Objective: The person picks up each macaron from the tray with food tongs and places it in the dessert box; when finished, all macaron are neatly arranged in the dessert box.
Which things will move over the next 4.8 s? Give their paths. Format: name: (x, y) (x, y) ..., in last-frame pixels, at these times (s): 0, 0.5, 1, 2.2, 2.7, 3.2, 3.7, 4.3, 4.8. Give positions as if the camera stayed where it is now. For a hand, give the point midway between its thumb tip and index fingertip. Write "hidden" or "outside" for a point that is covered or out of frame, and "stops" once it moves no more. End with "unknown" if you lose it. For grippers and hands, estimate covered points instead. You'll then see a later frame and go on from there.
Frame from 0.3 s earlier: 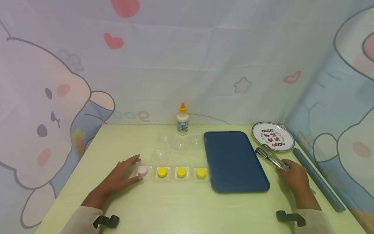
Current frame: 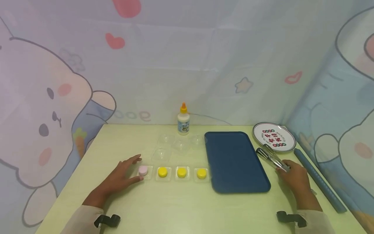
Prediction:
left hand: (144, 163) (143, 160) (145, 154) (181, 138) (188, 137) (188, 138) (191, 139) (192, 137) (189, 131)
right hand: (273, 162) (270, 154) (249, 145) (209, 134) (202, 136) (201, 137) (200, 137) (202, 136) (202, 132)

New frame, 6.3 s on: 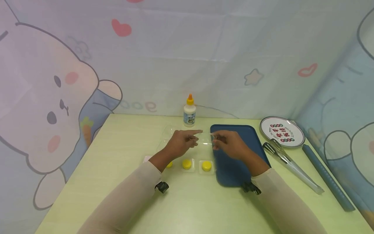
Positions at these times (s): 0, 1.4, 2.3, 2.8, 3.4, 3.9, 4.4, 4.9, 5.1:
clear plastic dome lid: (205, 139) (207, 152) (207, 163) stops
left hand: (198, 135) (201, 151) (202, 160) (202, 161) (202, 162) (201, 162) (191, 148) (182, 142) (182, 140)
right hand: (209, 137) (209, 151) (209, 159) (209, 161) (208, 162) (209, 161) (204, 155) (198, 146) (196, 143)

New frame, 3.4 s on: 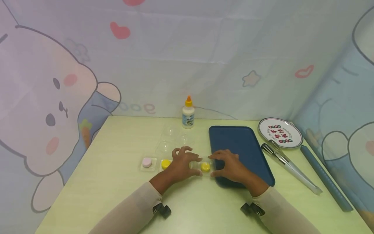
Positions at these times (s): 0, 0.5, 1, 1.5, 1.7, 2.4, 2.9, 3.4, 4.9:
left hand: (200, 163) (200, 163) (189, 149) (181, 143) (181, 141) (180, 141) (180, 141) (182, 142) (181, 139)
right hand: (207, 163) (207, 162) (203, 157) (197, 147) (195, 144) (190, 140) (189, 140) (192, 137) (192, 142)

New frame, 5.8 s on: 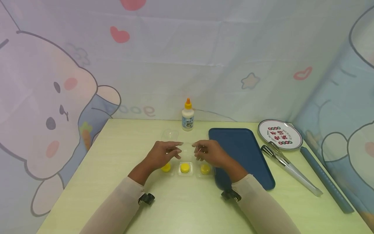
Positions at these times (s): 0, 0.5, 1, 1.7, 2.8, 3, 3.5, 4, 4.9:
clear plastic dome lid: (187, 151) (186, 153) (186, 158) (185, 164) stops
left hand: (181, 146) (181, 150) (181, 157) (181, 162) (180, 164) (180, 164) (180, 164) (173, 155) (161, 146)
right hand: (192, 149) (190, 149) (190, 155) (189, 162) (190, 163) (189, 163) (189, 164) (189, 159) (177, 149)

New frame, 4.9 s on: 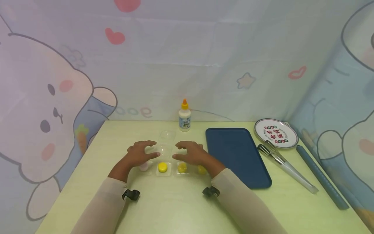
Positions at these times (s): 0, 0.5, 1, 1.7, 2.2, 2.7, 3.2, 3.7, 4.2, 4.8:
clear plastic dome lid: (162, 151) (162, 151) (163, 151) (166, 146) (167, 147) (166, 149) (166, 149) (166, 150) (164, 155) (163, 163)
left hand: (158, 146) (158, 147) (159, 147) (158, 144) (160, 146) (159, 143) (161, 143) (161, 148) (161, 153) (161, 160)
right hand: (175, 149) (169, 150) (168, 150) (173, 145) (176, 143) (174, 144) (172, 145) (171, 149) (169, 154) (168, 160)

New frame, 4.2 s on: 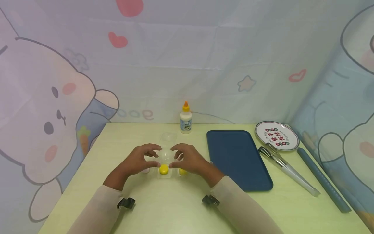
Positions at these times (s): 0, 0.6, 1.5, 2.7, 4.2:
clear plastic dome lid: (165, 157) (164, 164) (164, 168) stops
left hand: (162, 154) (162, 161) (162, 165) (161, 165) (155, 154)
right hand: (170, 155) (170, 162) (170, 165) (170, 165) (169, 157)

